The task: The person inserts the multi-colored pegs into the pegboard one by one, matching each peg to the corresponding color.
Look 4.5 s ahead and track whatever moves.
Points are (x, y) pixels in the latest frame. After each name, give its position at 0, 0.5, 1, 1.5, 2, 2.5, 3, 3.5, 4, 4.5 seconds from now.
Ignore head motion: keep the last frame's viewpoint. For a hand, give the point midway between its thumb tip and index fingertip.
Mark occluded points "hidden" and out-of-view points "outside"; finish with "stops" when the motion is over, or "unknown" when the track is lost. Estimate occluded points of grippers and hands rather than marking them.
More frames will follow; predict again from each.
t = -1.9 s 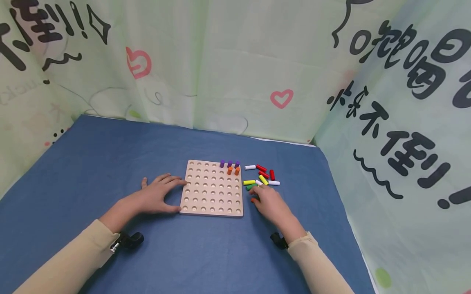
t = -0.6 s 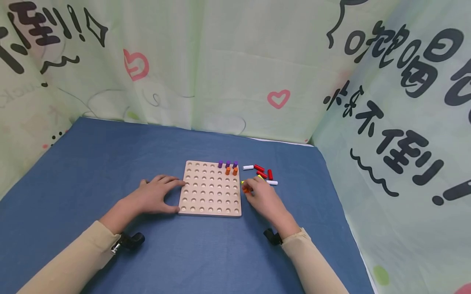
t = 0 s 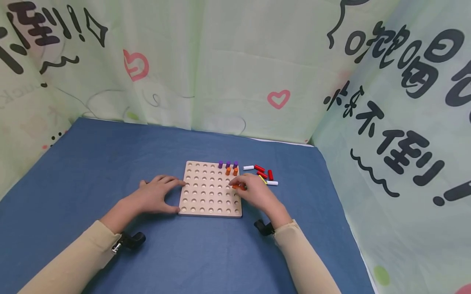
orange peg: (235, 186) (228, 184) (223, 170) stops
right hand: (239, 187) (235, 177) (234, 170) (231, 170) (228, 169) (230, 171) (240, 170) (257, 171) (265, 178) (263, 179)

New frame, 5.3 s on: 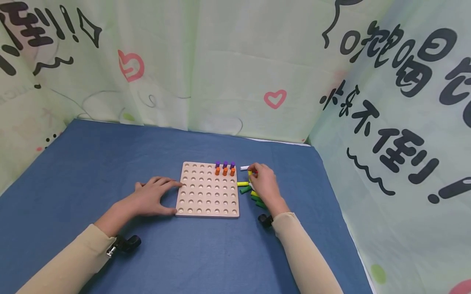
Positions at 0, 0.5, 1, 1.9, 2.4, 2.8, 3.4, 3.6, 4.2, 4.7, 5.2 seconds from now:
yellow peg: (250, 174) (236, 175) stops
yellow peg: (255, 194) hidden hidden hidden hidden hidden (252, 193) (254, 193) (250, 185) (241, 172) (229, 175)
right hand: (255, 172) (247, 171) (243, 174) (242, 175) (252, 180) (256, 190) (257, 191) (256, 192) (252, 185) (244, 173) (238, 172)

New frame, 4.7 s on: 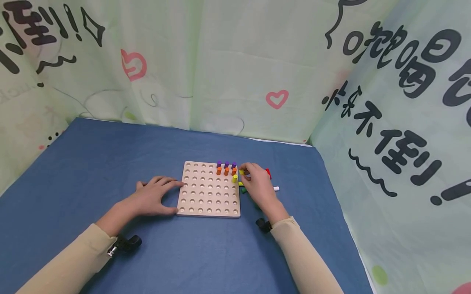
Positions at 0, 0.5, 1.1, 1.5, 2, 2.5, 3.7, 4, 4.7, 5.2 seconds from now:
yellow peg: (242, 172) (231, 175) (227, 178) stops
yellow peg: (241, 184) (241, 184) (241, 184) (241, 184) (241, 184) (241, 184) (244, 172) (240, 169) (224, 171) (220, 175)
right hand: (246, 173) (240, 172) (235, 177) (234, 176) (236, 177) (246, 177) (246, 172) (242, 169) (231, 169) (229, 173)

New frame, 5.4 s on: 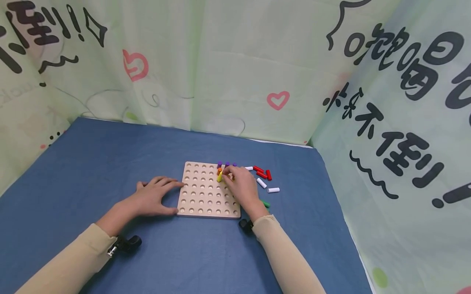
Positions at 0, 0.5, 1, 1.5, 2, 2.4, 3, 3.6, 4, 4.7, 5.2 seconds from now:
green peg: hidden hidden hidden hidden (261, 208) (261, 208) (258, 208) (257, 204) (252, 195) (240, 185) (237, 187)
right hand: (229, 175) (229, 178) (232, 177) (249, 183) (270, 204) (268, 210) (262, 208) (260, 204) (255, 194) (247, 183) (245, 185)

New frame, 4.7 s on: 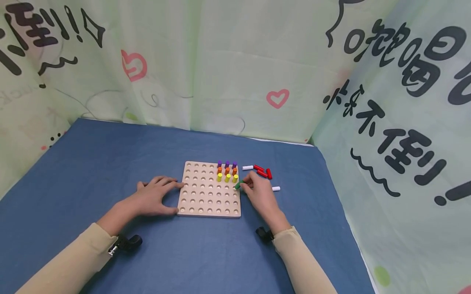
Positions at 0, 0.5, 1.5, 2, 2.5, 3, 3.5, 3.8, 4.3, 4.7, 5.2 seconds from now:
green peg: (246, 191) (246, 191) (246, 191) (246, 191) (246, 191) (246, 191) (245, 183) (244, 180) (234, 176) (228, 181) (227, 185)
right hand: (247, 183) (246, 184) (242, 186) (244, 185) (250, 189) (248, 190) (247, 183) (246, 180) (239, 176) (236, 179) (234, 182)

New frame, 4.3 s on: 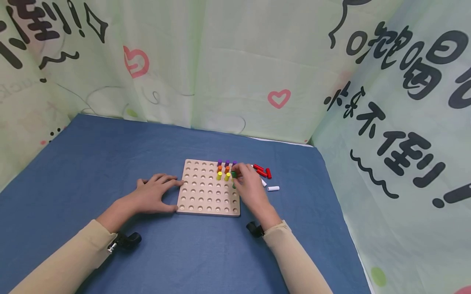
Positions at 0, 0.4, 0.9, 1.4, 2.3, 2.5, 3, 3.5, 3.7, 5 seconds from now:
green peg: (234, 175) (228, 180) (227, 183) stops
green peg: hidden hidden (268, 203) (268, 203) hidden hidden (264, 201) (265, 203) (265, 201) (238, 184)
right hand: (239, 175) (236, 177) (234, 181) (235, 182) (249, 189) (256, 192) (269, 201) (268, 201) (268, 199) (248, 182)

